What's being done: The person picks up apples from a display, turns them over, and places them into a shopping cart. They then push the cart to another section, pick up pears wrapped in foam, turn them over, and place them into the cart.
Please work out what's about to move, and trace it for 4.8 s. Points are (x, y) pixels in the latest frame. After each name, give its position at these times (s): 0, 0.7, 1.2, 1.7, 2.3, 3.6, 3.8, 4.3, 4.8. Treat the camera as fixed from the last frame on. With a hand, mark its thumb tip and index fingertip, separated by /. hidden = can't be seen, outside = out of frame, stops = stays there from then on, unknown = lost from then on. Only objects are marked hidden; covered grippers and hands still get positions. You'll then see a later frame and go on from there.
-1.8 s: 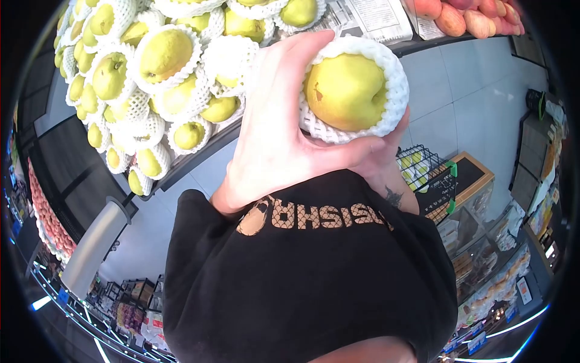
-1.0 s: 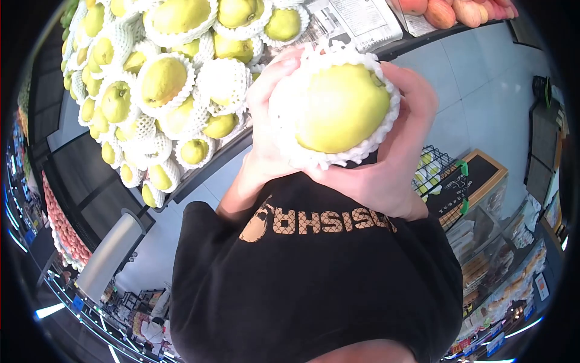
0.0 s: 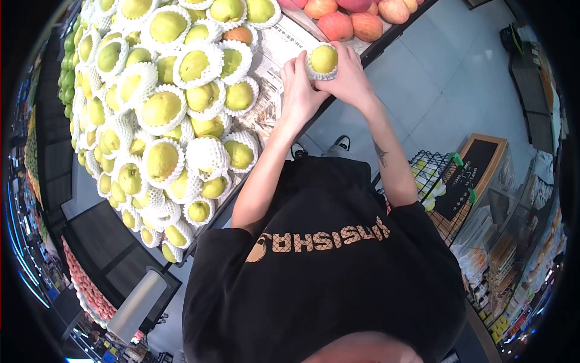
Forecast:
green pear in white foam net: hidden hidden (422, 185) (422, 185) (422, 185) (443, 124) (409, 112) (336, 99) (295, 19)
left hand: (325, 89)/(303, 51) (352, 137)/(362, 125) (432, 196)/(440, 196) (423, 193)/(425, 184) (424, 184)/(422, 178) (441, 159)/(434, 103) (410, 157)/(392, 88) (347, 127)/(314, 68) (307, 42)/(272, 15)
right hand: (315, 82)/(332, 42) (354, 147)/(356, 137) (437, 197)/(434, 193) (416, 188)/(420, 197) (418, 181)/(416, 189) (426, 148)/(453, 110) (404, 139)/(403, 95) (361, 97)/(320, 92) (294, 40)/(302, 5)

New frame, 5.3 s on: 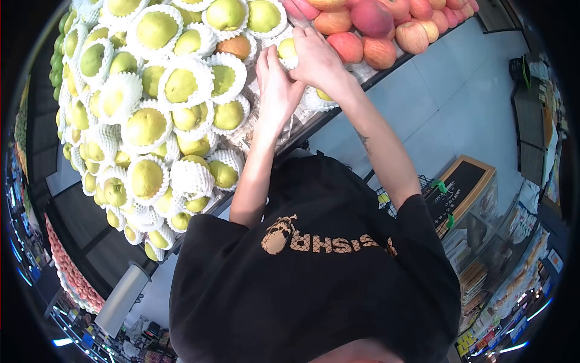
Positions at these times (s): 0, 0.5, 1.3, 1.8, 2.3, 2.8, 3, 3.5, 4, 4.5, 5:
green pear in white foam net: (385, 201) (385, 201) (385, 201) (384, 200) (385, 200) (433, 236) (454, 237) (422, 194) (308, 173) (300, 166) (278, 120)
left hand: (301, 77)/(272, 47) (363, 128)/(371, 104) (407, 222)/(411, 222) (387, 205)/(388, 195) (388, 202)/(387, 191) (434, 237)/(434, 222) (450, 246)/(450, 224) (406, 222)/(400, 149) (330, 191)/(278, 138) (315, 167)/(265, 137) (299, 147)/(257, 113)
right hand: (294, 67)/(297, 34) (354, 127)/(358, 116) (394, 220)/(400, 223) (383, 200)/(393, 198) (378, 200)/(391, 198) (425, 230)/(431, 236) (440, 230)/(456, 238) (387, 208)/(431, 178) (334, 162)/(298, 152) (299, 182)/(320, 129) (287, 133)/(284, 96)

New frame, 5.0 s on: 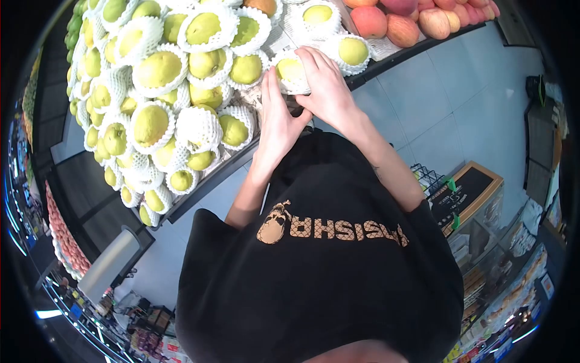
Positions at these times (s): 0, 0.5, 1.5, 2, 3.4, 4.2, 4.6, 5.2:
green pear in white foam net: (405, 184) (405, 184) (404, 184) (401, 181) (466, 225) (292, 135) (277, 111) (266, 105)
left hand: (312, 109)/(272, 69) (387, 167)/(403, 161) (395, 188)/(407, 189) (398, 181)/(404, 186) (456, 244)/(485, 212) (297, 156)/(275, 111) (292, 138)/(258, 95) (267, 112)/(239, 95)
right hand: (301, 92)/(301, 53) (398, 165)/(410, 155) (379, 204)/(389, 202) (380, 201)/(390, 202) (457, 245)/(472, 214) (327, 135)/(308, 114) (310, 94)/(295, 84) (279, 113)/(289, 91)

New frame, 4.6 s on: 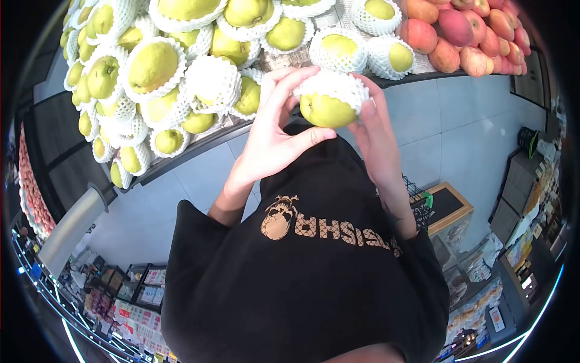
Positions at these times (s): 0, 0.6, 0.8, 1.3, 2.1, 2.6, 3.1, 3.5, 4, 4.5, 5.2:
green pear in white foam net: (332, 100) (306, 84) (300, 74) (296, 73) hidden hidden hidden hidden hidden (297, 74) (297, 74)
green pear in white foam net: hidden hidden hidden hidden hidden (397, 189) (394, 206) (432, 256) (479, 255) (468, 175) (399, 6)
left hand: (334, 132)/(310, 72) (305, 93)/(276, 62) (303, 80)/(281, 53) (314, 84)/(302, 58) (406, 228)/(410, 226) (392, 185)/(397, 174) (392, 200)/(393, 189) (422, 254)/(426, 240) (451, 260)/(477, 228) (446, 199)/(468, 134) (377, 44)/outside
right hand: (372, 95)/(349, 74) (314, 97)/(328, 76) (307, 91)/(324, 71) (323, 99)/(337, 83) (386, 226)/(384, 228) (400, 192)/(387, 185) (394, 203)/(382, 194) (421, 253)/(418, 249) (449, 261)/(463, 226) (439, 192)/(432, 134) (363, 33)/outside

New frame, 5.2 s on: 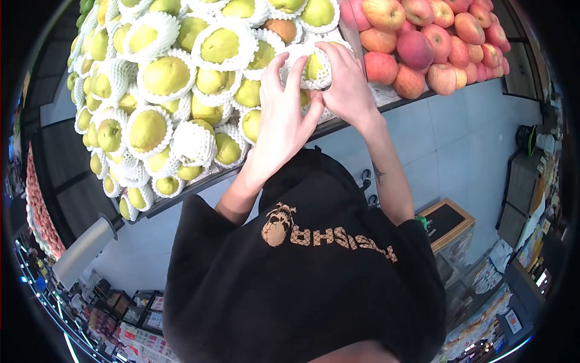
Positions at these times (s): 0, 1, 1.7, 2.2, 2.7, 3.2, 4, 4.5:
green pear in white foam net: (313, 67) (331, 74) stops
green pear in white foam net: (394, 221) (394, 221) (394, 221) (391, 218) (419, 268) (440, 249) (350, 34) (344, 28)
left hand: (316, 97)/(302, 56) (416, 223)/(422, 226) (398, 223)/(393, 215) (396, 221)/(389, 212) (418, 274)/(425, 260) (417, 253)/(442, 230) (328, 59)/(348, 4) (333, 39)/(344, 6)
right hand: (310, 85)/(319, 44) (410, 246)/(413, 247) (398, 229)/(392, 221) (393, 225)/(389, 218) (416, 274)/(413, 269) (424, 262)/(455, 243) (339, 64)/(368, 20) (338, 48)/(358, 17)

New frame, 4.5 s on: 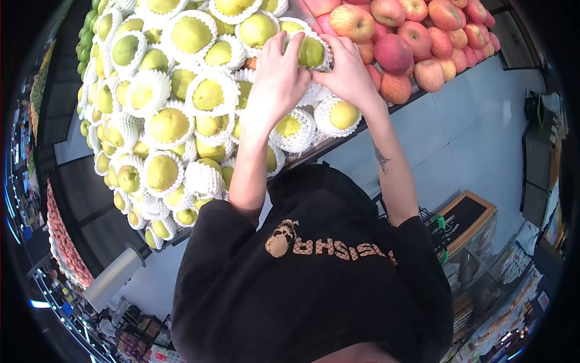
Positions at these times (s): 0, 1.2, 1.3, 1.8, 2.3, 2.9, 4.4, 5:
green pear in white foam net: (407, 241) (407, 241) (407, 241) (408, 241) (434, 270) (444, 240) (251, 160) (251, 149)
left hand: (300, 67)/(301, 33) (409, 255)/(410, 249) (407, 243)/(405, 237) (409, 237)/(403, 236) (431, 277)/(434, 261) (442, 262)/(445, 211) (273, 175)/(252, 146) (274, 164)/(254, 135)
right hand: (310, 73)/(323, 37) (424, 272)/(425, 273) (411, 248)/(414, 254) (408, 238)/(412, 244) (432, 266)/(432, 276) (439, 262)/(442, 223) (269, 169)/(253, 132) (277, 156)/(260, 117)

